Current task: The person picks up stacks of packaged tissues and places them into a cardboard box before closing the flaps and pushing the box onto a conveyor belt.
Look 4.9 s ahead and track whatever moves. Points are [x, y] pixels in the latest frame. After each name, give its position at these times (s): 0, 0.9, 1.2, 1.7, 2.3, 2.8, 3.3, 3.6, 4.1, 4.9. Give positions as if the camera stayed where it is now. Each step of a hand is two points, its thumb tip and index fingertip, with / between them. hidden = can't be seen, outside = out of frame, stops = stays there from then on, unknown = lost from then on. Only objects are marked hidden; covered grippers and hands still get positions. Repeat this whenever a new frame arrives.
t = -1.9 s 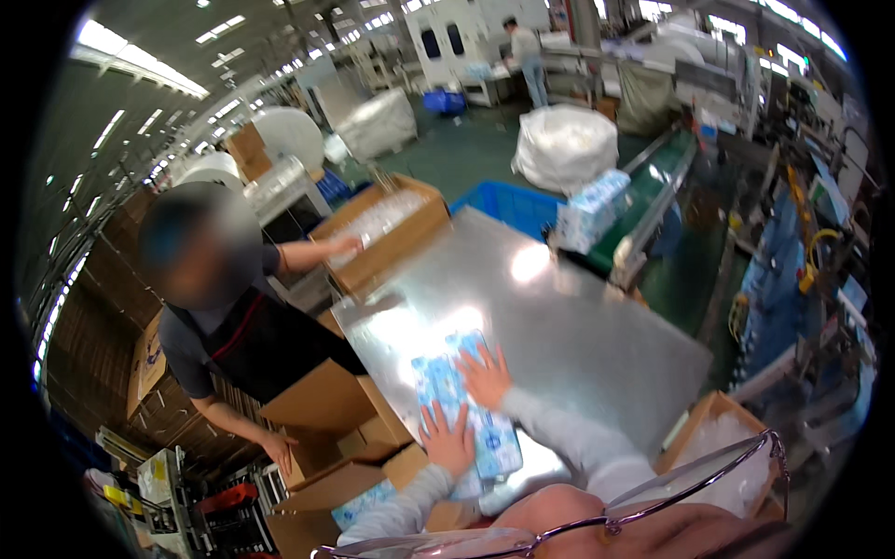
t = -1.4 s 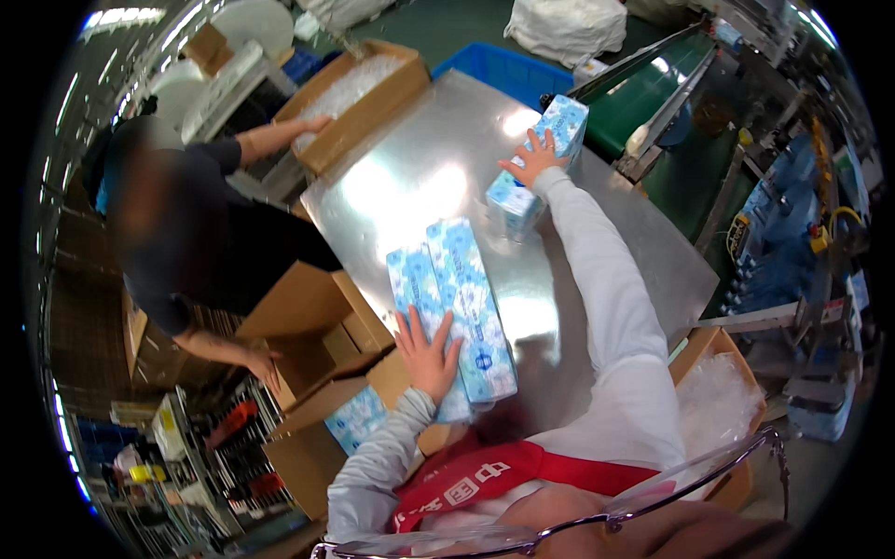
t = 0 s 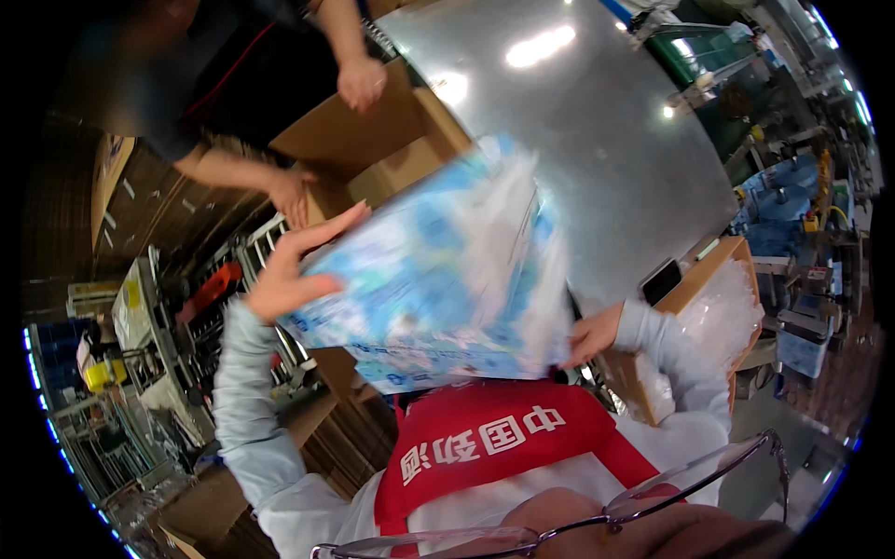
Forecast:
blue tissue pack: [413, 252] [356, 270] [346, 287] [351, 281] [364, 284] [364, 284] hidden hidden hidden hidden
blue tissue pack: [434, 328] [350, 317] [350, 317] [367, 313] [374, 320] [374, 320] hidden hidden hidden hidden
blue tissue pack: [447, 366] [385, 348] [385, 348] [385, 348] [385, 348] hidden hidden hidden hidden hidden
brown cardboard box: [343, 366] [343, 366] [343, 366] [343, 366] [310, 358] [306, 369] [319, 353] [256, 350] [201, 338] [180, 399]
left hand: [350, 276]/[355, 220] [363, 304]/[334, 262] [350, 317]/[337, 272] [379, 323]/[351, 293] [324, 363]/[287, 350] [373, 362]/[333, 318] [349, 324]/[316, 330] [270, 307]/[243, 300] [229, 319]/[212, 316] [223, 501]/[202, 518]
right hand: [559, 338]/[560, 334] [443, 207]/[447, 207] [385, 243]/[394, 231] [398, 283]/[394, 245] [484, 265]/[497, 238] [393, 305]/[380, 278] [459, 269]/[455, 261] [382, 297]/[387, 294] [250, 294]/[263, 270] [431, 268]/[429, 257]

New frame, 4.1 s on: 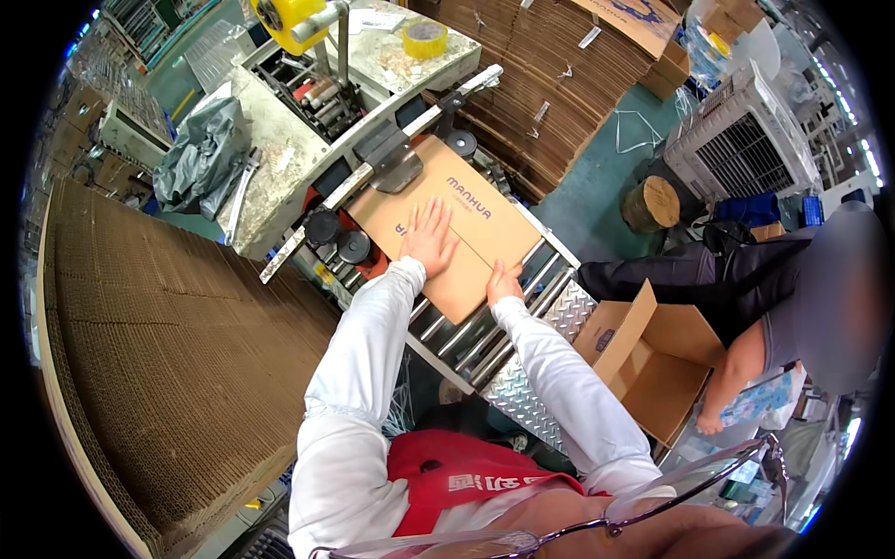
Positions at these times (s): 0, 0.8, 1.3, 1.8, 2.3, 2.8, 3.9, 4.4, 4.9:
brown cardboard box: [445, 228] [478, 378] [478, 378] hidden hidden hidden hidden hidden hidden
brown cardboard box: [84, 446] [84, 446] outside [595, 495] [610, 479] [593, 446] [514, 393] [578, 431] [553, 415]
left hand: [457, 238]/[449, 205] [258, 479]/[210, 509] unknown
right hand: [496, 259]/[521, 260] [572, 427]/[575, 416] [578, 439]/[586, 430] [627, 534]/[639, 533] [662, 506]/[683, 490] [596, 488]/[626, 466] [574, 470]/[580, 455] [509, 468]/[535, 434] [591, 455]/[606, 455]

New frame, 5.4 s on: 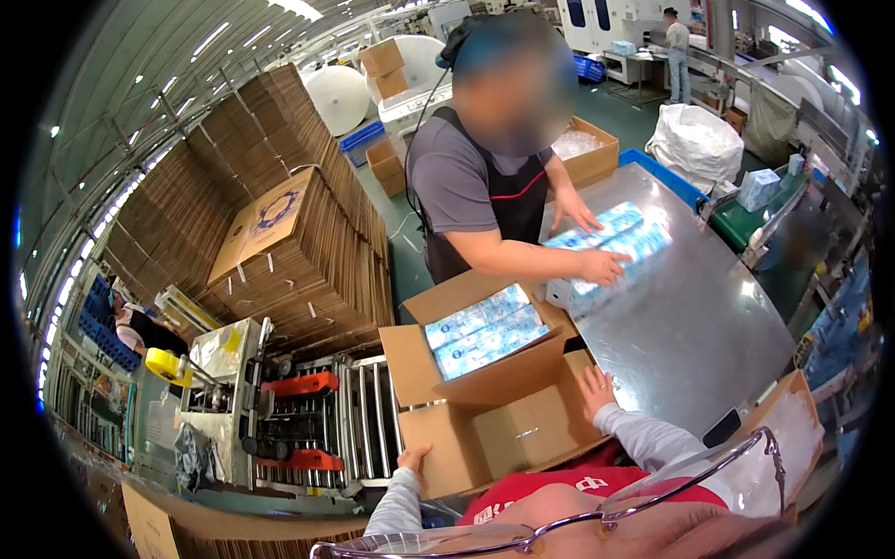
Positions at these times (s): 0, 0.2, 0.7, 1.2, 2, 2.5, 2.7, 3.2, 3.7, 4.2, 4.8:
blue tissue pack: hidden hidden [804, 162] [804, 162] [804, 162] [804, 162] [804, 162] [731, 229] [690, 269] [713, 223] [543, 424]
blue tissue pack: hidden hidden hidden hidden hidden [816, 161] [816, 161] [816, 161] [816, 161] [713, 226] [626, 265]
left hand: [431, 444]/[424, 440] [442, 437]/[431, 436] [442, 437]/[425, 439] [586, 395]/[578, 382] [621, 428]/[628, 409] [779, 376]/[810, 296] [807, 385]/[839, 288] [769, 329]/[760, 241] [642, 345]/[627, 298] [619, 350]/[589, 303] [524, 462]/[534, 420]
right hand: [585, 407]/[587, 374] [597, 403]/[606, 369] [596, 404]/[606, 372] [593, 404]/[604, 371] [584, 408]/[596, 373] [590, 402]/[602, 373] [590, 398]/[596, 371] [665, 252]/[657, 228] [666, 312]/[649, 277] [699, 253]/[698, 211] [615, 291]/[602, 291]

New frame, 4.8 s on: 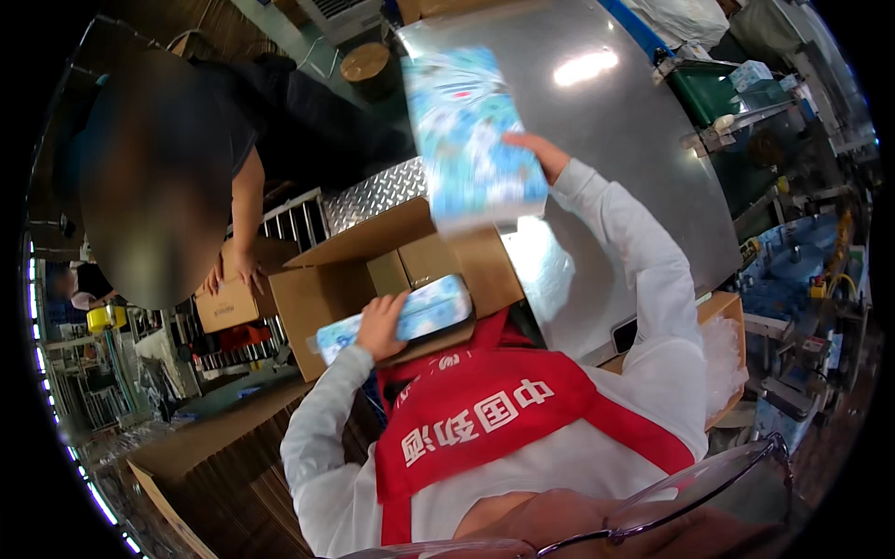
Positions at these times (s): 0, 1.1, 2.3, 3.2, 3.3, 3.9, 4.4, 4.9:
blue tissue pack: [396, 319] [418, 311] stops
blue tissue pack: [473, 136] [409, 279] stops
blue tissue pack: [751, 75] [667, 91] [429, 269] [393, 254] [393, 255] [406, 246] stops
blue tissue pack: hidden [598, 108] [598, 108] [598, 108] [598, 108] [638, 106] [550, 147] [535, 134]
blue tissue pack: hidden hidden hidden hidden [731, 74] [731, 74] [651, 79] [568, 108]
left hand: [404, 338]/[409, 291] [408, 303]/[407, 288] [381, 310]/[380, 269] [407, 308]/[417, 259] [397, 298]/[399, 257] [406, 268]/[403, 248] [552, 194]/[542, 150] [546, 183]/[538, 145]
right hand: [502, 143]/[492, 136] [589, 74]/[602, 66] [670, 371]/[686, 369] [480, 276]/[475, 271] [460, 262]/[456, 267] [618, 102]/[637, 102] [626, 77]/[666, 95] [568, 198]/[581, 167]

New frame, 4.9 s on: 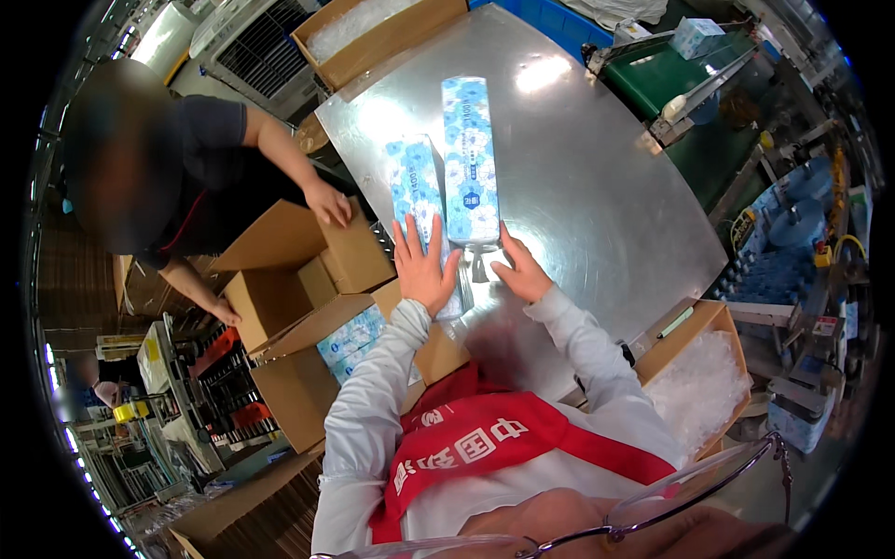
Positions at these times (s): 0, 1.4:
blue tissue pack: [421, 217] [435, 270]
blue tissue pack: [470, 162] [487, 273]
blue tissue pack: [696, 36] [529, 261]
left hand: [457, 255]/[438, 218] [472, 323]/[423, 268]
right hand: [492, 258]/[503, 219] [551, 279]/[558, 257]

